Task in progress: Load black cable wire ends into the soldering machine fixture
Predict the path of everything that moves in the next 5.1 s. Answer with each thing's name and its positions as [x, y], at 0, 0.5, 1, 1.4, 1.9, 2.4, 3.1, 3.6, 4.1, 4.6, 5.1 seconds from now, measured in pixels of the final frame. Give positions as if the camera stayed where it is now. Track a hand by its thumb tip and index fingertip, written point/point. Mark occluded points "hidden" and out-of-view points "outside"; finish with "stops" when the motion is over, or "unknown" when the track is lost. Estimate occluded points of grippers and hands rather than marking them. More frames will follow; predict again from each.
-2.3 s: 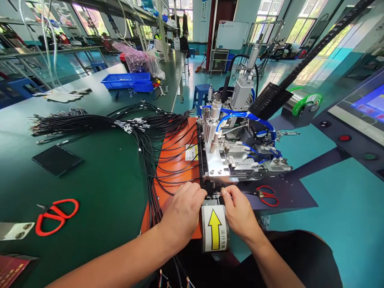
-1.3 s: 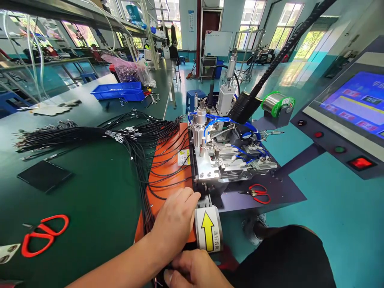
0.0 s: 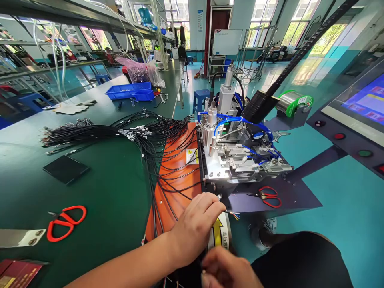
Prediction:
black cable with stripped wire ends: [230, 214] [226, 207] [225, 207] [225, 207] [225, 208] [224, 207] [225, 207] [222, 208] [226, 211] stops
left hand: [215, 215]/[225, 213] [220, 212]/[222, 214] [220, 213]/[220, 215] [219, 213]/[220, 215] [219, 213]/[218, 219] [219, 213]/[218, 218] [219, 213]/[221, 215] [219, 218]/[226, 220] [217, 215]/[222, 217] stops
right hand: [204, 281]/[204, 273] [242, 219]/[238, 212] [234, 216]/[228, 210] [235, 217]/[228, 211] [237, 219]/[229, 210] [239, 216]/[234, 207] [235, 205]/[232, 205] [228, 205]/[231, 216] [237, 202]/[233, 217] [231, 206]/[237, 223] [235, 204]/[233, 219]

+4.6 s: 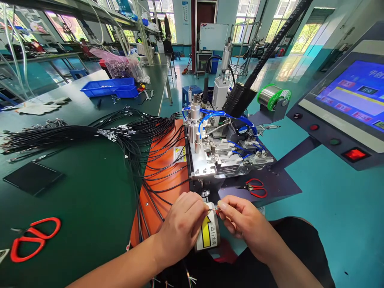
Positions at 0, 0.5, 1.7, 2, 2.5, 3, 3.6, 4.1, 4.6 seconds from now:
black cable with stripped wire ends: [213, 210] [213, 207] [211, 205] [211, 205] [209, 202] [209, 205] [211, 203] stops
left hand: [205, 212]/[209, 217] [204, 211]/[208, 215] [206, 211]/[208, 214] [206, 210]/[208, 213] [204, 209]/[207, 212] [205, 213]/[206, 218] [205, 210]/[207, 213] [205, 210]/[207, 212] [205, 208]/[208, 208]
right hand: [218, 201]/[224, 218] [221, 199]/[220, 214] [216, 204]/[217, 213] [216, 203]/[215, 212] [213, 203]/[210, 208] [218, 206]/[218, 217] [217, 199]/[215, 204] stops

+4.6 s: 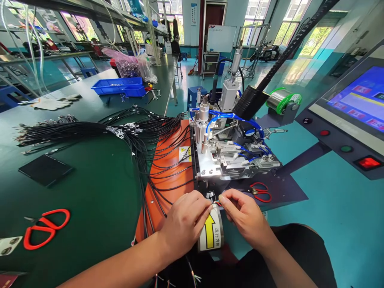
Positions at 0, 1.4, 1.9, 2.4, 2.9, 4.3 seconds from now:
black cable with stripped wire ends: [215, 202] [211, 194] stops
left hand: [209, 209]/[213, 209] [201, 202]/[211, 197] stops
right hand: [220, 197]/[221, 208] [218, 190]/[215, 197] [217, 190]/[215, 197] [218, 190]/[215, 197] [217, 191]/[215, 197] [218, 194]/[217, 201]

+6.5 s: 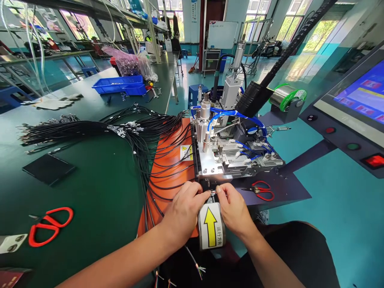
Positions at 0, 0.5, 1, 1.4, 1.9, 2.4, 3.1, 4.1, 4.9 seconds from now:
black cable with stripped wire ends: [193, 258] [193, 258] [207, 229] [217, 208] [222, 201] [221, 201] [219, 202] [221, 207] [222, 210]
left hand: [202, 199]/[211, 196] [195, 201]/[202, 198] [195, 207]/[200, 196] [210, 213]/[221, 201] [216, 209]/[218, 208] [214, 208]/[216, 211] [214, 209]/[213, 214] [213, 210]/[218, 210] [213, 210]/[217, 212]

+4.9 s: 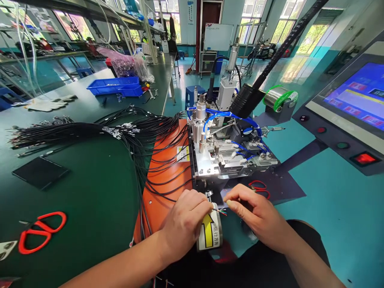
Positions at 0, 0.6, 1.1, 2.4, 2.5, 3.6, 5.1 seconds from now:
black cable with stripped wire ends: [218, 210] [218, 220] [210, 199] [210, 202] [210, 201] [209, 194] [205, 191]
left hand: [209, 210]/[213, 213] [210, 216]/[221, 223] [210, 201]/[212, 205] [207, 201]/[210, 205] [209, 200]/[210, 204] [209, 197]/[210, 200] [206, 194]/[206, 198]
right hand: [229, 201]/[227, 207] [220, 214]/[226, 223] [217, 200]/[214, 206] [211, 201]/[216, 212] [213, 202]/[219, 212] [216, 197]/[210, 195] [211, 194]/[206, 196]

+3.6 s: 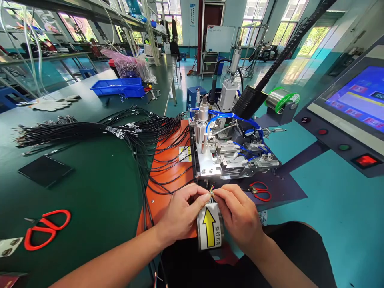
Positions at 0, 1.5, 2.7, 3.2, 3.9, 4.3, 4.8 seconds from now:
black cable with stripped wire ends: [211, 194] [208, 191] [215, 203] [211, 194] [212, 205] [221, 218] [213, 203]
left hand: [211, 197]/[213, 200] [209, 194]/[209, 197] [212, 205]/[213, 209] [214, 198]/[212, 204] [208, 204]/[212, 209] [213, 219]/[222, 225] [209, 208]/[209, 211]
right hand: [219, 197]/[212, 195] [213, 193]/[209, 195] [233, 200]/[230, 203] [221, 202]/[214, 194] [216, 203]/[216, 214] [222, 217]/[229, 224] [229, 204]/[225, 196]

